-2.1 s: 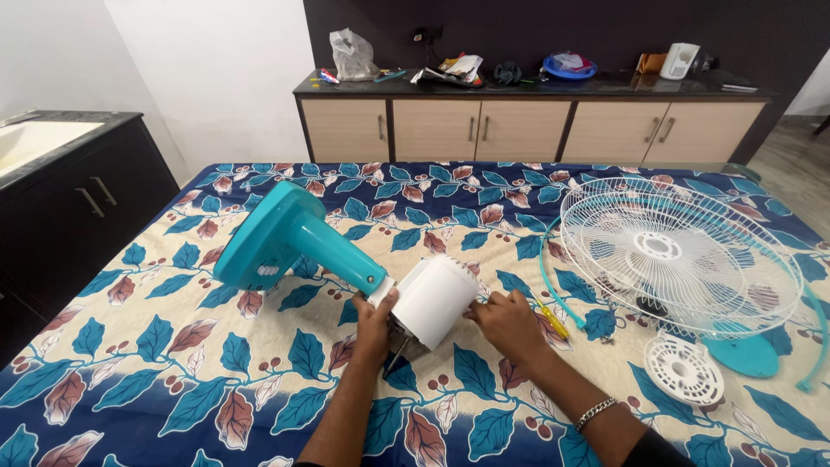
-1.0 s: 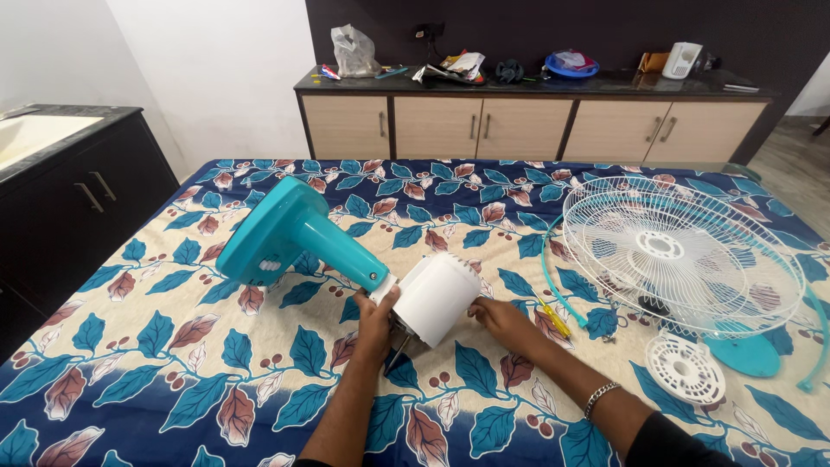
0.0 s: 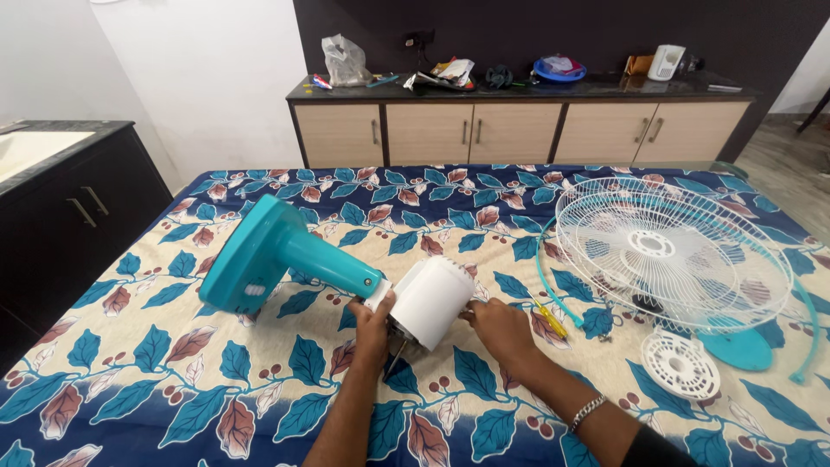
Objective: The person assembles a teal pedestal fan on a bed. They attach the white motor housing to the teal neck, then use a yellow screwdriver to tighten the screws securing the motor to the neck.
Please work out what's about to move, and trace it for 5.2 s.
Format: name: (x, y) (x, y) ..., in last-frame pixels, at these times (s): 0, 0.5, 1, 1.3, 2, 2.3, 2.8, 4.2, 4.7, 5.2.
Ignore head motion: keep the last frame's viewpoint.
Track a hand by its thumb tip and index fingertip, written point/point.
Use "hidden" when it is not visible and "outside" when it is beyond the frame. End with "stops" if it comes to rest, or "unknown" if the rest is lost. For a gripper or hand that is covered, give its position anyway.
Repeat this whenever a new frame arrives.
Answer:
right hand: (468, 319)/(475, 311) (471, 298)/(461, 322) (466, 301)/(460, 319) (462, 316)/(470, 311) (448, 327)/(473, 280) (443, 321)/(471, 276) (443, 324)/(454, 264) (456, 311)/(459, 301) (461, 302)/(463, 323) (460, 308)/(461, 309)

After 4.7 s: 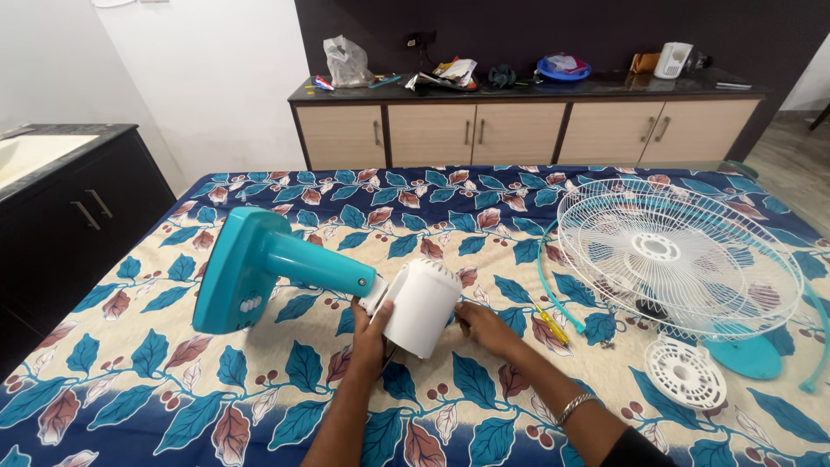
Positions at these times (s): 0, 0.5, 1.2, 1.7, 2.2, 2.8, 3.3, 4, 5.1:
right hand: (462, 305)/(463, 327) (460, 312)/(461, 313) (458, 319)/(462, 305) (461, 301)/(460, 325) (460, 312)/(458, 313) (458, 320)/(466, 310) (463, 306)/(451, 320) (461, 302)/(454, 317) (450, 319)/(457, 305)

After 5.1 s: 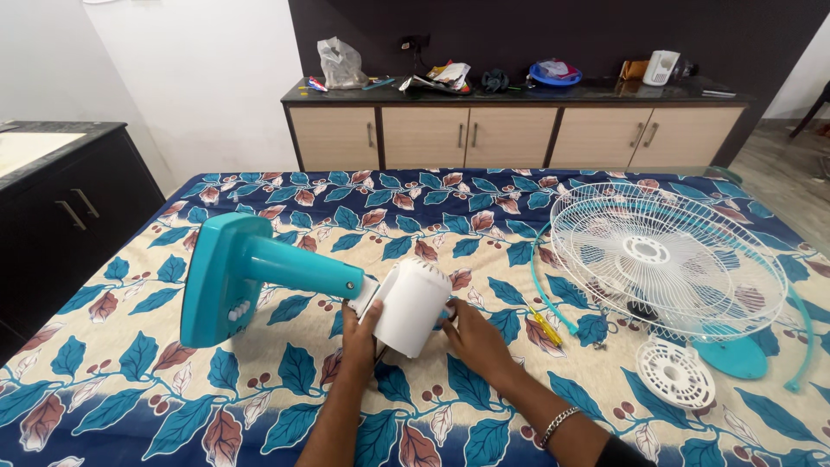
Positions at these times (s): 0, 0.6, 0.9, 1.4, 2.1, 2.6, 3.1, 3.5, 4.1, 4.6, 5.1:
left hand: (376, 303)/(364, 289) (374, 302)/(368, 289) (380, 306)/(376, 291) (387, 293)/(386, 289) (380, 295)/(372, 288) (384, 294)/(374, 285) (383, 295)/(371, 284) (380, 295)/(370, 284) (378, 294)/(368, 283) stops
right hand: (445, 320)/(452, 307) (451, 307)/(461, 319) (454, 310)/(462, 322) (454, 307)/(453, 328) (445, 314)/(450, 316) (454, 309)/(452, 328) (446, 324)/(457, 315) (448, 321)/(453, 326) (453, 310)/(450, 333) (446, 326)/(456, 320) (453, 321)/(450, 336)

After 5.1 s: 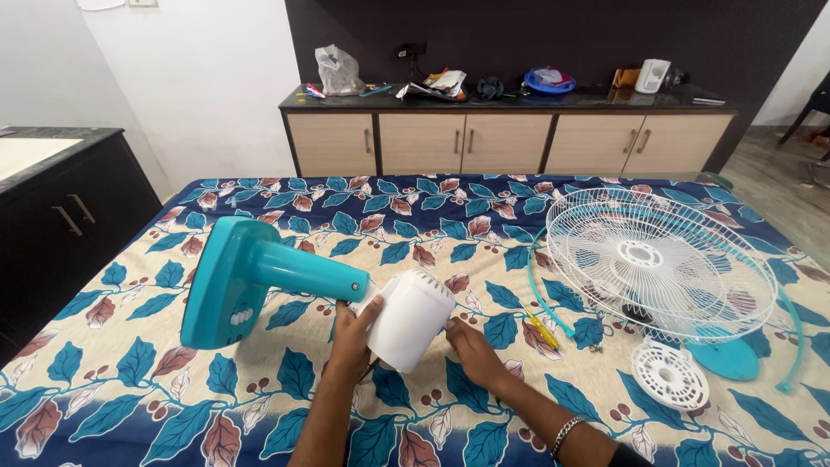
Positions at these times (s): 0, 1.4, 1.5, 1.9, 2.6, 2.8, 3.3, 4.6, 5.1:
right hand: (451, 324)/(448, 339) (449, 316)/(440, 330) (449, 314)/(438, 330) (439, 326)/(446, 317) (443, 319)/(446, 319) (453, 313)/(448, 327) (444, 326)/(452, 317) (446, 320)/(445, 319) (454, 319)/(452, 314)

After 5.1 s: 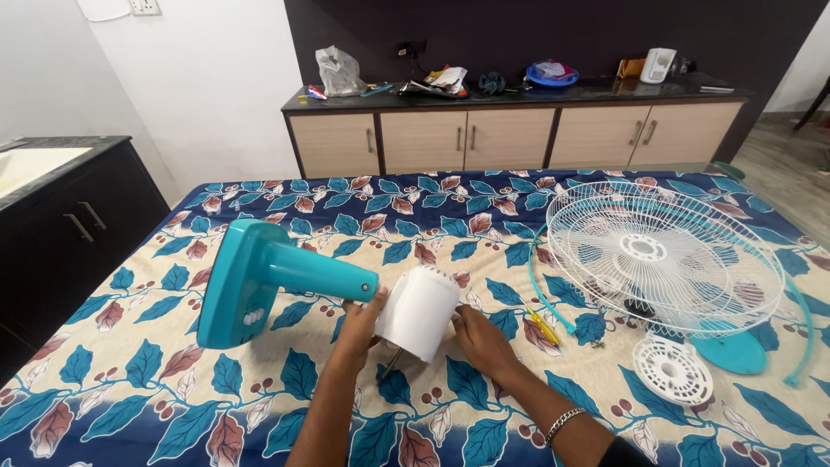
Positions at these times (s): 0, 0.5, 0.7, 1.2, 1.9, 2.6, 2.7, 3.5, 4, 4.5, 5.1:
teal fan body with white motor housing: (327, 276) (324, 282) (324, 279) (322, 287) (318, 284) (317, 284) (318, 286) (311, 290) (309, 290) (307, 296) (308, 298)
left hand: (387, 293)/(359, 294) (443, 338)/(411, 267) (444, 334)/(413, 272) (441, 332)/(411, 269) (424, 305)/(408, 262) (416, 304)/(410, 267) (421, 304)/(414, 260) (409, 310)/(403, 278) (352, 374)/(406, 286) (358, 371)/(400, 292) (360, 368)/(397, 289)

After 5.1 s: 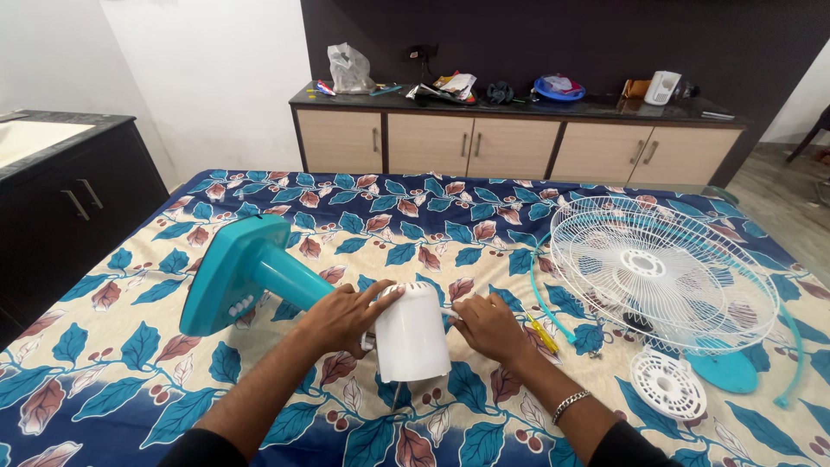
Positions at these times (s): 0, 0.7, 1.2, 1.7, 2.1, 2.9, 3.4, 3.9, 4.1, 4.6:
right hand: (450, 322)/(457, 308) (450, 314)/(461, 302) (448, 301)/(444, 317) (450, 320)/(465, 317) (451, 297)/(468, 315) (442, 297)/(449, 309) (440, 295)/(448, 307) (446, 304)/(453, 316) (445, 317)/(446, 305) (446, 291)/(442, 315)

